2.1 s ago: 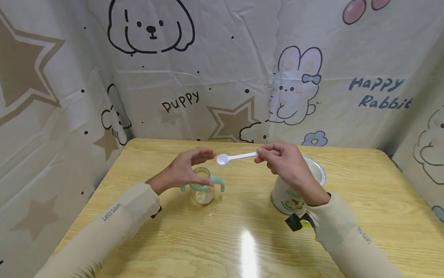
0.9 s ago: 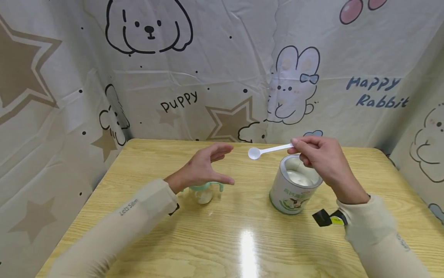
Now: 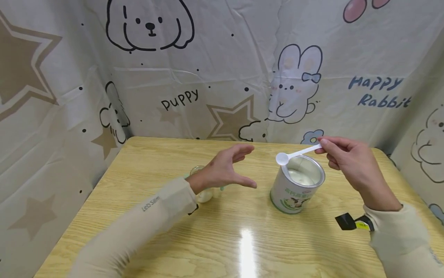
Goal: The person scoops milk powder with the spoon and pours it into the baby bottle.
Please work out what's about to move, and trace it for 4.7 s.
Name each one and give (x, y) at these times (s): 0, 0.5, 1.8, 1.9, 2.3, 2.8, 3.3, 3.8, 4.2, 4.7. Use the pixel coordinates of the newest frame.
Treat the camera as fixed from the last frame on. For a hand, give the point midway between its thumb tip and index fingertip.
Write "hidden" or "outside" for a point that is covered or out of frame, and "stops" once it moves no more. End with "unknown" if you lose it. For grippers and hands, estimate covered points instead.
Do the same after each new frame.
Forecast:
white plastic measuring spoon: (299, 153) (314, 155) (313, 168) (312, 169) (300, 166) (299, 170) (309, 166) (314, 167) (312, 169) (315, 165)
left hand: (254, 165) (267, 172) (292, 173) stops
right hand: (315, 142) (331, 145) (314, 160) (313, 160) (302, 159) (299, 162) (322, 155) (328, 160) (327, 160) (329, 157)

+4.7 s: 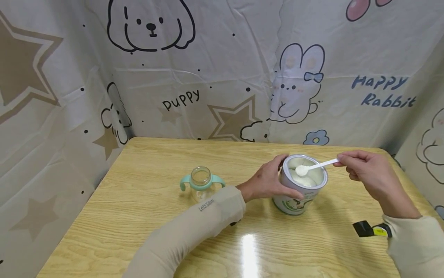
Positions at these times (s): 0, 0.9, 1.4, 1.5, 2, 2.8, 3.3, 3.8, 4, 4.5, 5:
white plastic measuring spoon: (317, 166) (318, 155) (314, 151) (312, 151) (301, 146) (274, 143) (262, 144) (252, 145) (248, 147) (237, 150) (225, 156)
left hand: (295, 173) (268, 163) (253, 159) (250, 157) (238, 156) (223, 155) (216, 158) (207, 163) (206, 166) (206, 172) (207, 177)
right hand: (332, 157) (333, 146) (331, 141) (329, 141) (317, 138) (291, 134) (279, 134) (269, 135) (264, 136) (254, 140) (242, 145)

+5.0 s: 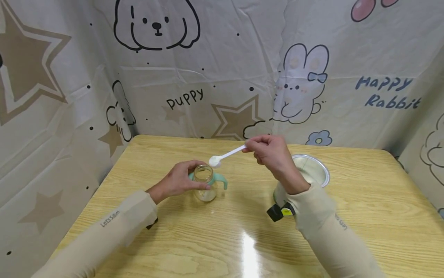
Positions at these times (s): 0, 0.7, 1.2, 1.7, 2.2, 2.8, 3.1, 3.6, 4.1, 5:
white plastic measuring spoon: (228, 154) (215, 163) (215, 169) (214, 167) (216, 166) (223, 159) (233, 155) (245, 153) (258, 151) (277, 152)
left hand: (209, 175) (209, 176) (210, 176) (209, 176) (210, 176) (210, 166) (212, 161) (217, 159) (225, 159) (240, 159)
right hand: (245, 144) (228, 154) (225, 166) (227, 166) (230, 158) (239, 150) (250, 146) (262, 144) (275, 142) (294, 142)

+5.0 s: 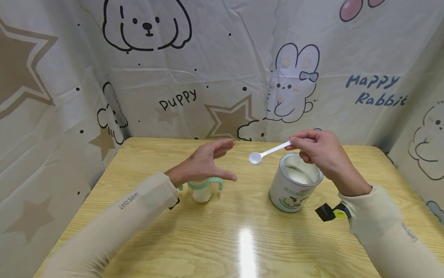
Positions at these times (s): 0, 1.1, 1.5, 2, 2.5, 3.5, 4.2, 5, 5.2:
white plastic measuring spoon: (271, 151) (295, 152) (307, 153) (317, 156) (311, 161) (307, 169) (297, 170) (302, 168) (307, 165)
left hand: (235, 158) (262, 163) (270, 165) (280, 167) (290, 170) (294, 168) stops
right hand: (287, 141) (312, 143) (324, 144) (333, 146) (326, 152) (314, 168) (290, 165) (309, 155) (319, 153)

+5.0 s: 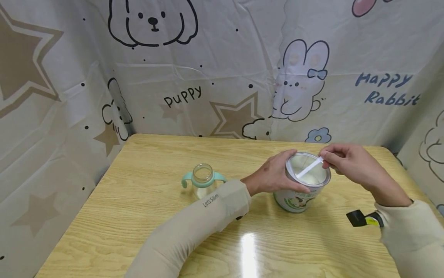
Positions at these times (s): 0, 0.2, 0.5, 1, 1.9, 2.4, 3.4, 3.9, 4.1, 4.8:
white plastic measuring spoon: (309, 168) (314, 165) (319, 167) (320, 166) (325, 159) (328, 158) (316, 152) (299, 147) (293, 147) (272, 145)
left hand: (300, 168) (300, 167) (300, 168) (300, 168) (284, 163) (272, 156) (241, 152) (228, 153) (224, 153) (212, 156)
right hand: (316, 154) (327, 153) (333, 155) (334, 155) (340, 152) (342, 150) (332, 143) (314, 139) (309, 139) (287, 136)

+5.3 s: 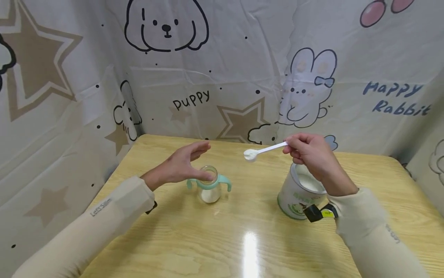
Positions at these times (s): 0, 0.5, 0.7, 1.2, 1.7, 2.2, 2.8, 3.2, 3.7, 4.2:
white plastic measuring spoon: (266, 150) (255, 151) (251, 152) (239, 153) (230, 155) (225, 161) (218, 168) (216, 173) (217, 173) (219, 171)
left hand: (212, 159) (209, 162) (209, 164) (209, 168) (211, 172) stops
right hand: (283, 141) (271, 143) (267, 143) (255, 145) (246, 148) (240, 154) (231, 160) (226, 172) (231, 174) (232, 167)

